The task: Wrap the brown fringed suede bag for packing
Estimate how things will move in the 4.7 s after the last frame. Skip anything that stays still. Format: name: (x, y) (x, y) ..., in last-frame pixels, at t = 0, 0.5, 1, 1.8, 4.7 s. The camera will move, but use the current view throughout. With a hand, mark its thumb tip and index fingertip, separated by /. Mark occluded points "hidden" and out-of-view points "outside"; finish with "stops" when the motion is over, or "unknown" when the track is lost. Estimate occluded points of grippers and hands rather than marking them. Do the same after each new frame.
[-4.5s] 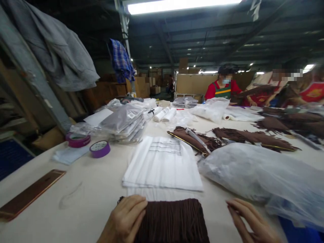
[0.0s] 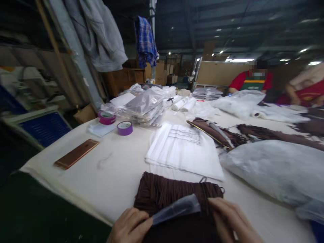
small clear plastic bag: (176, 210) hidden hidden hidden (184, 208)
large stuffed translucent plastic bag: (278, 172) (315, 175) (303, 175) (311, 178) (264, 167)
right hand: (211, 213)/(205, 201) outside (302, 206)/(283, 192) outside (202, 184)/(197, 179)

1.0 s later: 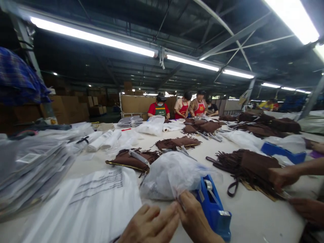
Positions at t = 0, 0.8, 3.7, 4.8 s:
large stuffed translucent plastic bag: (175, 175) (178, 175) (165, 178) (165, 178)
left hand: (173, 224)/(184, 214) (172, 205)/(184, 186) outside outside/(74, 242)
right hand: (180, 202)/(172, 197) (200, 195)/(195, 194) outside (99, 230)/(100, 226)

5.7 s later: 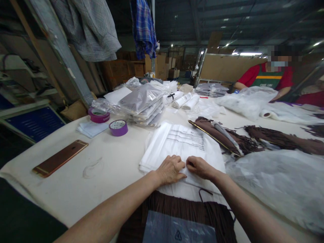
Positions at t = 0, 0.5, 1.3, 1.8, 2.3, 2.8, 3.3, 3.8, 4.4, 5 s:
white printed packing bag: (183, 154) (184, 153) (185, 154) (187, 155) (184, 154) (186, 154) (185, 153) (190, 154) (186, 156) (186, 158)
left hand: (186, 178)/(183, 170) (185, 172)/(186, 173) (183, 169)/(180, 169) (182, 167)/(179, 169) (182, 167)/(179, 169) (184, 174)/(181, 169) (178, 165)/(178, 166) (167, 160)/(170, 162) (144, 154)/(146, 158) (141, 157)/(138, 158)
right hand: (184, 166)/(187, 167) (183, 166)/(187, 167) (197, 176)/(198, 180) unknown

